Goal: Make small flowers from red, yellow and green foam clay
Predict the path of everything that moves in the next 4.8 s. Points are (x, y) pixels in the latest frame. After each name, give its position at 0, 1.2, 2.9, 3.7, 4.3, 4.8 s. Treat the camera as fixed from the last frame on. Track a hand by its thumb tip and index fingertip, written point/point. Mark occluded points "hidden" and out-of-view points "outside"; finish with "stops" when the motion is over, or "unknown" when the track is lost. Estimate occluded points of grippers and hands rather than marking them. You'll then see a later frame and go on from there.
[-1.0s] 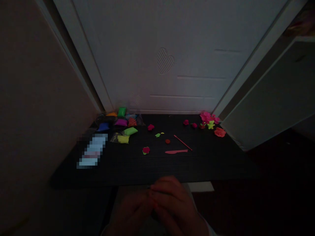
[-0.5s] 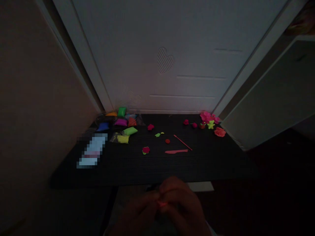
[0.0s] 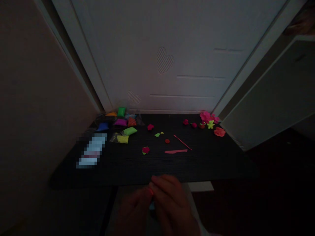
small orange-red foam clay piece: (151, 192) (149, 182) hidden (151, 186) (153, 192) (158, 202)
right hand: (157, 201)/(149, 187) (163, 195)/(160, 179) (158, 198)/(153, 182) (155, 202)/(151, 184) (158, 207)/(153, 200) (158, 210)/(149, 201)

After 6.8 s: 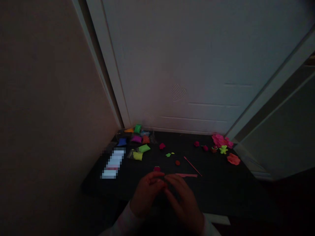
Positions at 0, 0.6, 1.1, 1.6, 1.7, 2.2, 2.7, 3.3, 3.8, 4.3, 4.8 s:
small orange-red foam clay piece: (159, 179) (151, 174) (139, 173) (143, 173) (143, 173) (141, 169) hidden hidden (147, 170) (142, 174) (142, 173)
left hand: (165, 181)/(163, 176) (154, 173)/(154, 169) (138, 164)/(139, 179) (151, 169)/(151, 170) (149, 167)/(150, 174) (142, 163)/(143, 172) (150, 168)/(146, 171) (149, 168)/(146, 173) (150, 168)/(150, 168) (149, 172)/(142, 176) (141, 164)/(144, 178)
right hand: (168, 191)/(163, 180) (173, 186)/(169, 178) stops

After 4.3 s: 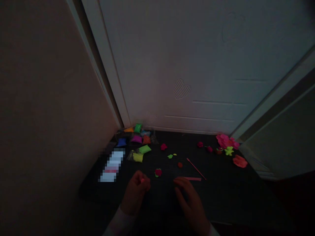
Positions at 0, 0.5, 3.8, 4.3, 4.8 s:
small orange-red foam clay piece: (143, 180) (142, 179) hidden hidden (172, 185)
left hand: (150, 177)/(143, 182) (141, 169)/(144, 184) (158, 158)/(180, 153) unknown
right hand: (177, 190)/(173, 182) (177, 191)/(173, 183) (162, 175)/(165, 150) (161, 180)/(161, 153) (180, 164)/(179, 146)

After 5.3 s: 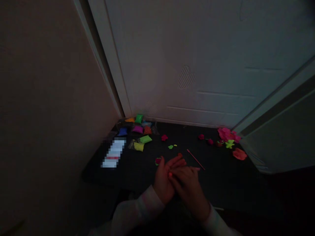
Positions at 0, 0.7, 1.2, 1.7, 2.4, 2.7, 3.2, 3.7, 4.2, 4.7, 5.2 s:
left hand: (163, 156)/(178, 157) (149, 168)/(154, 172) (169, 185)/(175, 174) (173, 184)/(176, 174) (173, 184)/(175, 173) (173, 183)/(174, 174) (170, 182)/(174, 173) (172, 185)/(174, 173) (174, 186)/(175, 173) stops
right hand: (172, 176)/(169, 173) (173, 180)/(170, 173) (175, 184)/(172, 173) (180, 183)/(175, 172) (180, 182)/(176, 172) (180, 182)/(175, 173) (177, 183)/(173, 174) (180, 181)/(176, 173) (180, 182)/(176, 174) (180, 181)/(177, 173) (178, 182)/(174, 173)

